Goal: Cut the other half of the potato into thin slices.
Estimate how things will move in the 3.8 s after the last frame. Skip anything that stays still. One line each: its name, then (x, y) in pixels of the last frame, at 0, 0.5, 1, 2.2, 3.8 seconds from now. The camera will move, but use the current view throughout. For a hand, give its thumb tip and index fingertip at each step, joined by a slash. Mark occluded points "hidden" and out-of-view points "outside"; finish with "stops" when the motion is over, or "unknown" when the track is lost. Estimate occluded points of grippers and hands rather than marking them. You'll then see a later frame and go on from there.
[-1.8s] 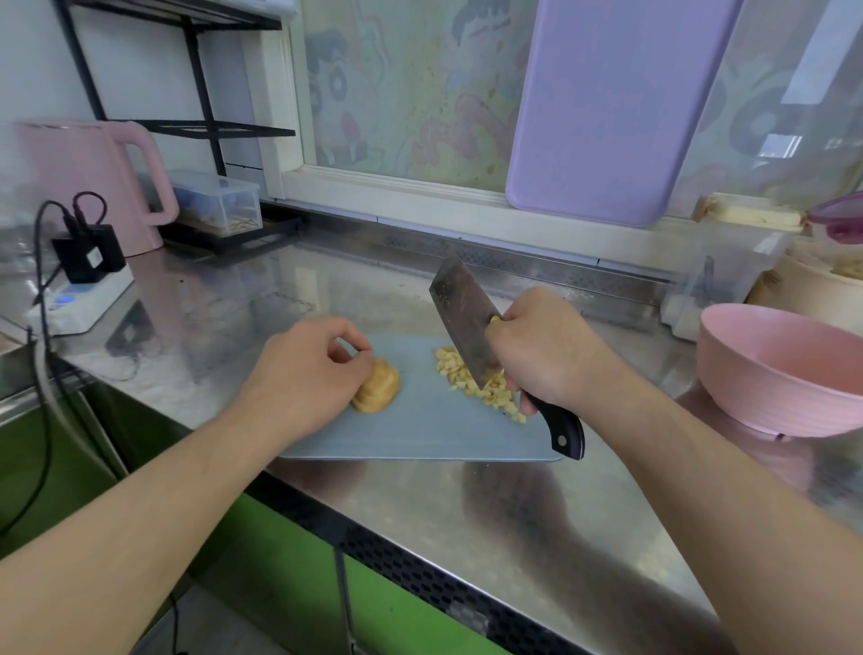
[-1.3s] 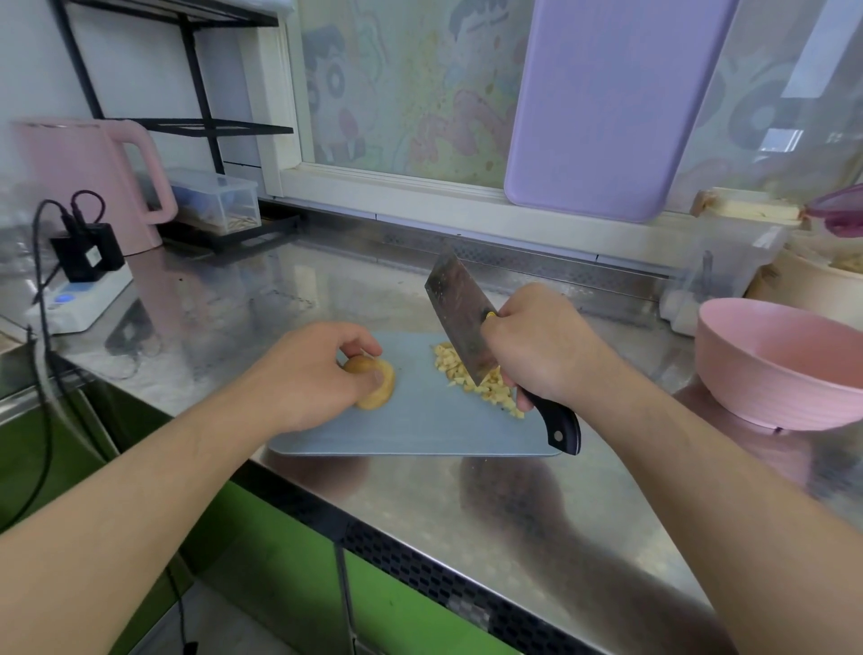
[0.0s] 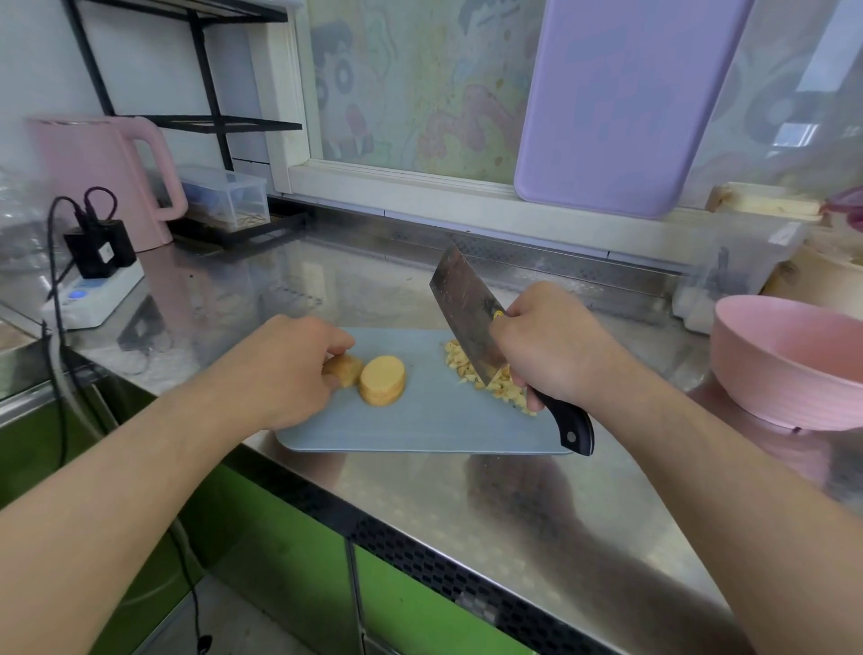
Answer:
cleaver with black handle: (485, 336) (484, 337) (483, 337) (461, 363) (467, 349)
round peeled potato chunk: (382, 380) (382, 380) (399, 375) (421, 381) (425, 376)
left hand: (336, 368)/(352, 327) (371, 396)/(396, 336) (401, 394)/(413, 342) (436, 398)/(425, 368) (427, 375)/(423, 361)
right hand: (518, 337)/(520, 352) (516, 335)/(518, 354) (516, 336)/(521, 350) (484, 351)/(492, 376) (487, 350)/(491, 375)

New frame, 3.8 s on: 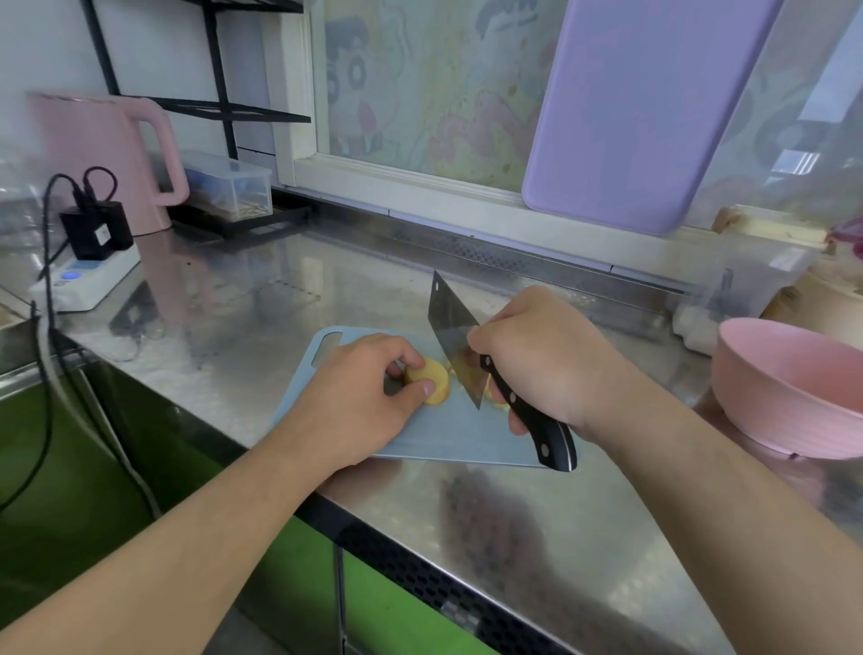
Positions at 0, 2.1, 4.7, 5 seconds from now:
cleaver with black handle: (472, 357) (454, 365) hidden (436, 370)
right hand: (492, 359)/(495, 385) (462, 364)/(462, 386) unknown

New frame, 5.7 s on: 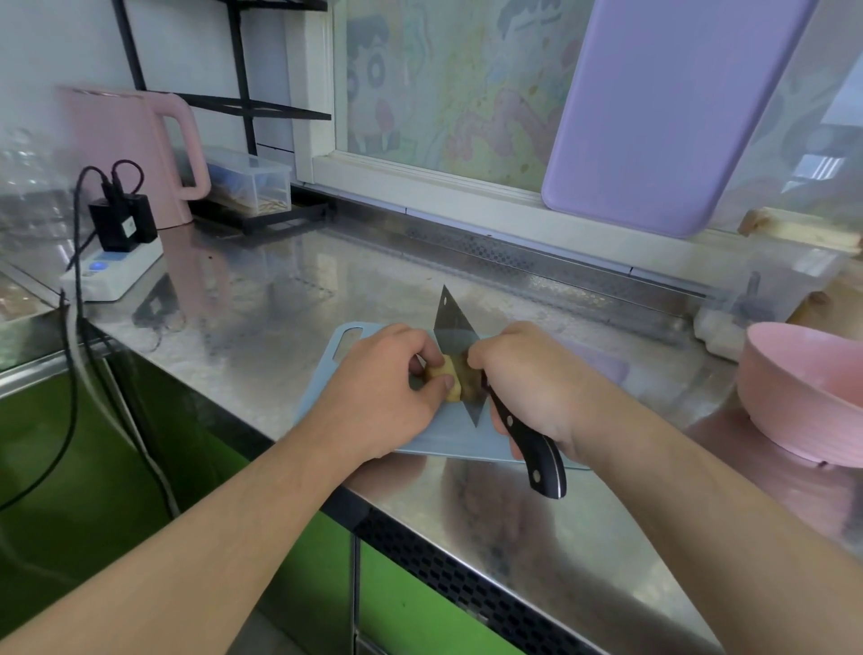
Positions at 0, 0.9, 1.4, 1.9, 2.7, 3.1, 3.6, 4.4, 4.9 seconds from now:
cleaver with black handle: (471, 370) (482, 363) (484, 363) (489, 355) (492, 353) (478, 368) (471, 375) (470, 376) (452, 368)
right hand: (491, 377)/(491, 391) (495, 362)/(496, 381) (489, 355)/(498, 382) (498, 343)/(511, 374) (502, 350)/(514, 370) (496, 355)/(502, 382) (486, 363)/(493, 387) (486, 369)/(496, 397) (465, 355)/(463, 372)

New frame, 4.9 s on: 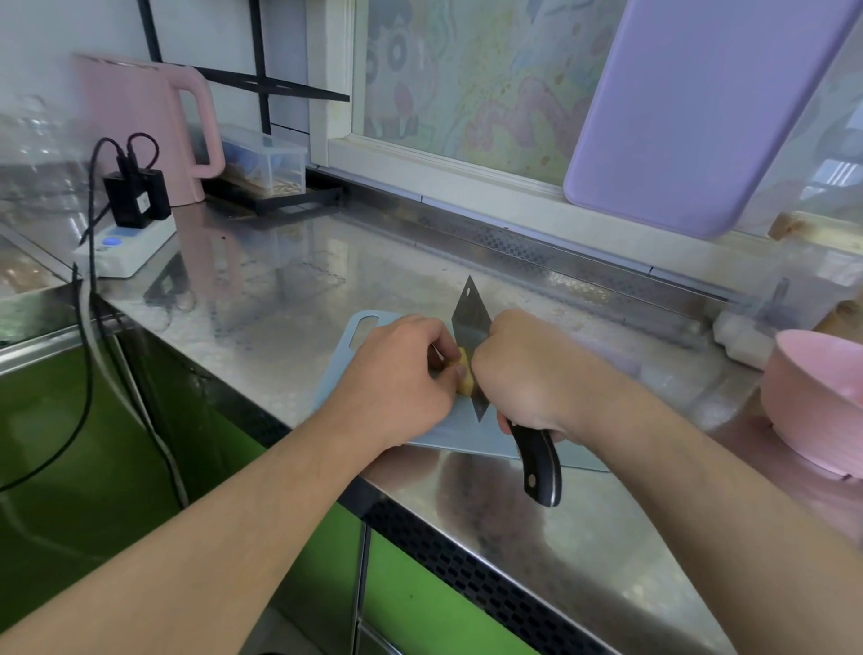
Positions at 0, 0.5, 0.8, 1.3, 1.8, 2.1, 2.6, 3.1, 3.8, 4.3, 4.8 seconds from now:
cleaver with black handle: (477, 362) (484, 370) (493, 367) (501, 360) (504, 361) (509, 353) (498, 363) (490, 368) (466, 345) (476, 355) (487, 365)
right hand: (490, 349)/(489, 367) (493, 365)/(496, 387) (507, 362)/(504, 381) (520, 349)/(519, 371) (518, 346)/(523, 383) (518, 338)/(526, 367) (515, 367)/(517, 388) (499, 361)/(511, 383) (471, 346)/(475, 365) unknown

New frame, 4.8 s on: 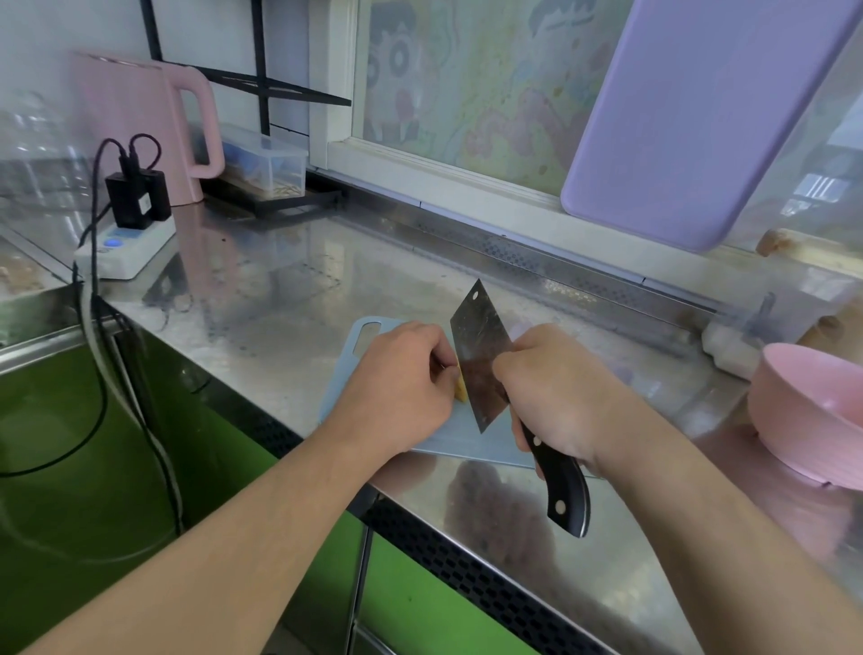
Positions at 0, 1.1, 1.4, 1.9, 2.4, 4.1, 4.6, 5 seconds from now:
cleaver with black handle: (492, 375) (474, 371) (479, 375) (490, 377) (500, 373) hidden hidden hidden
right hand: (508, 381)/(519, 404) (487, 367)/(492, 386) (490, 371)/(497, 393) (498, 364)/(507, 389) (517, 374)/(518, 393) unknown

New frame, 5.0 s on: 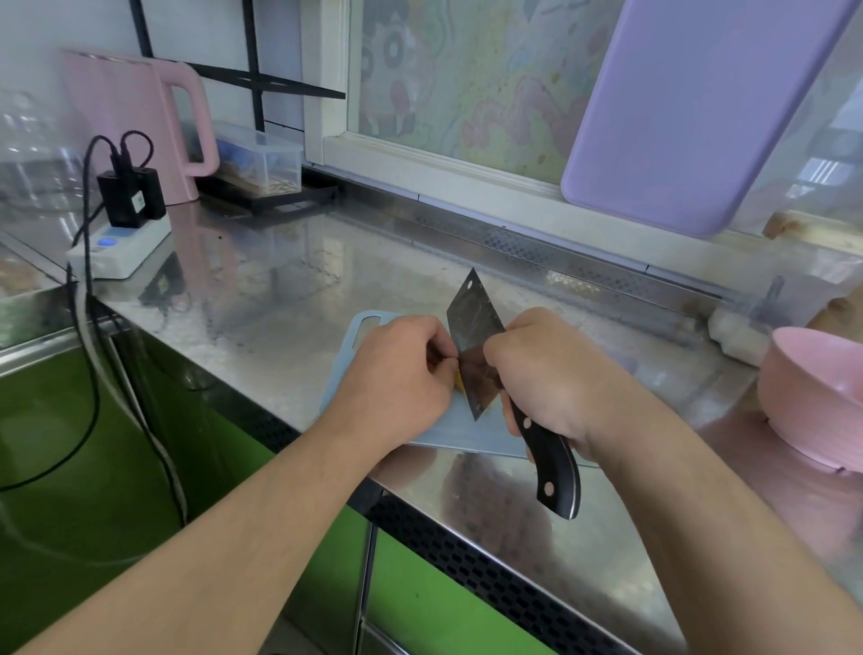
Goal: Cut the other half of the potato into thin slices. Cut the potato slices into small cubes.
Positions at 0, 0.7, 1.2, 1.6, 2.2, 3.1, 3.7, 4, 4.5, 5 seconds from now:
cleaver with black handle: hidden (484, 365) (473, 363) (493, 363) (511, 352) (540, 341) (571, 322) (578, 321) (540, 344) (511, 361)
round peeled potato chunk: (458, 381) (458, 381) (460, 383) (462, 384) (470, 381) (477, 371) (481, 364) (483, 364) (465, 367) (459, 371)
left hand: (447, 358)/(457, 360) (446, 363)/(454, 370) (446, 368)/(455, 372) (447, 366)/(458, 368) (452, 361)/(458, 364) (492, 372)/(473, 355) (511, 364)/(467, 330) (487, 367)/(476, 338) (467, 375)/(466, 343) (464, 378)/(470, 354)

